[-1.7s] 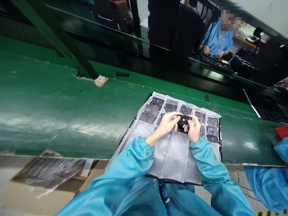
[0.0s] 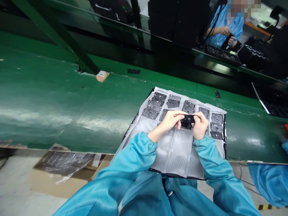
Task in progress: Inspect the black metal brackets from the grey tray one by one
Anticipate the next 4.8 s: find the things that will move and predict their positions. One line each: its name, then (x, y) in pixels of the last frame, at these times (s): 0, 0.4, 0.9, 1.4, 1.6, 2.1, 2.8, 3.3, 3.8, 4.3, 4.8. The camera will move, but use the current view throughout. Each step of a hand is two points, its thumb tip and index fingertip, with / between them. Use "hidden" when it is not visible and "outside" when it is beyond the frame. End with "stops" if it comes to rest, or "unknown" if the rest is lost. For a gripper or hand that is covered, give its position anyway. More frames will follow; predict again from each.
black metal bracket: (188, 119) (186, 118) (186, 118) (159, 107) (137, 130) (134, 135) (134, 133) stops
black metal bracket: hidden hidden hidden hidden (212, 134) (212, 134) (212, 134) (207, 126) (204, 123) stops
left hand: (185, 116)/(188, 115) (183, 113)/(183, 113) (183, 115)/(181, 114) (154, 108)/(150, 105) (133, 125)/(131, 121) (130, 132)/(129, 127) stops
right hand: (195, 116)/(192, 116) (193, 115)/(190, 115) (192, 115)/(189, 115) (213, 111)/(210, 109) (221, 132)/(220, 127) (216, 131)/(215, 125) (208, 122)/(205, 119) (203, 127)/(202, 116) (203, 125)/(205, 118) (205, 121)/(206, 115) (205, 123)/(203, 120)

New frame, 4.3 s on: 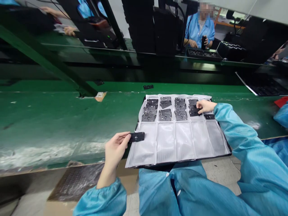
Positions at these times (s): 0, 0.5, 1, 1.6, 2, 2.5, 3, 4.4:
black metal bracket: (136, 137) (137, 136) (144, 115) (166, 106) stops
black metal bracket: (148, 87) (148, 87) (148, 87) (148, 87) (171, 84) (170, 82) (128, 96) hidden
left hand: (131, 136)/(129, 133) (131, 136)/(130, 132) (139, 115)/(138, 111) (163, 104)/(163, 104) (158, 90)/(156, 85) (160, 90)/(158, 85) (128, 103)/(127, 106) unknown
right hand: (199, 113)/(199, 109) (199, 115)/(197, 113) (204, 112)/(202, 112) (230, 126)/(229, 125) (231, 125)/(230, 125) (230, 124)/(229, 125) (209, 112)/(206, 107) (208, 100)/(208, 102)

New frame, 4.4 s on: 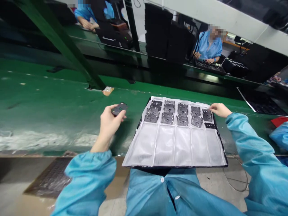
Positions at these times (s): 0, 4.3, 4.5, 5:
black metal bracket: hidden hidden (172, 108) (177, 114)
right hand: (209, 109)/(209, 110) (156, 115)/(152, 114) (185, 108)/(185, 106) (179, 114)/(179, 112)

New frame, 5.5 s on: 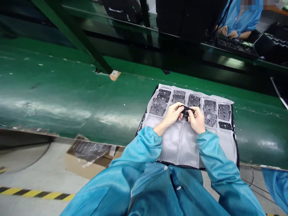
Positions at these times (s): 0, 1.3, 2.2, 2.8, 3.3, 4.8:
black metal bracket: (187, 112) (187, 110) (186, 112) (188, 112) (191, 112) (226, 130)
left hand: (185, 107)/(184, 109) (184, 109)/(184, 109) (182, 108)/(185, 108) (184, 109)/(186, 109) (184, 110)/(186, 110) (186, 113)/(190, 114)
right hand: (189, 111)/(189, 110) (190, 111)/(190, 111) (188, 112)/(188, 111) (194, 110)/(191, 110) (195, 110)/(192, 109) (230, 130)/(231, 128)

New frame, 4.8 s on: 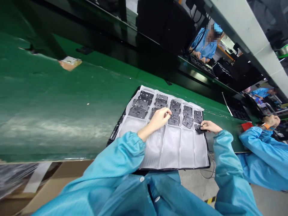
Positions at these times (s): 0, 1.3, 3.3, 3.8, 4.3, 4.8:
black metal bracket: (168, 83) (168, 83) (188, 85) (176, 110) stops
right hand: (201, 128)/(202, 127) (199, 131)/(198, 125) (181, 89)/(185, 88) (173, 110)/(172, 108) (175, 110)/(171, 109) (174, 111)/(172, 110)

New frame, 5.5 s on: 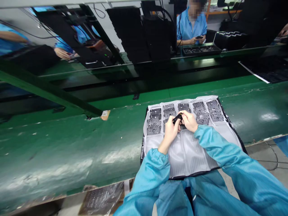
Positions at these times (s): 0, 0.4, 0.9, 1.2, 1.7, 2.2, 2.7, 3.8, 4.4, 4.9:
left hand: (180, 119)/(178, 121) (179, 119)/(176, 117) (180, 119)/(178, 118) (180, 120)/(179, 120) (175, 116)/(174, 115) (172, 116)/(172, 115) (171, 117)/(172, 115) (171, 117)/(170, 112) (170, 115)/(173, 113) (169, 117)/(172, 115)
right hand: (183, 115)/(178, 114) (180, 114)/(179, 112) (180, 115)/(179, 114) (180, 115)/(180, 114) (182, 113)/(183, 114) (180, 115)/(180, 116) (179, 115)/(179, 117) (180, 117)/(180, 112) (178, 119)/(177, 114) (177, 120)/(176, 115)

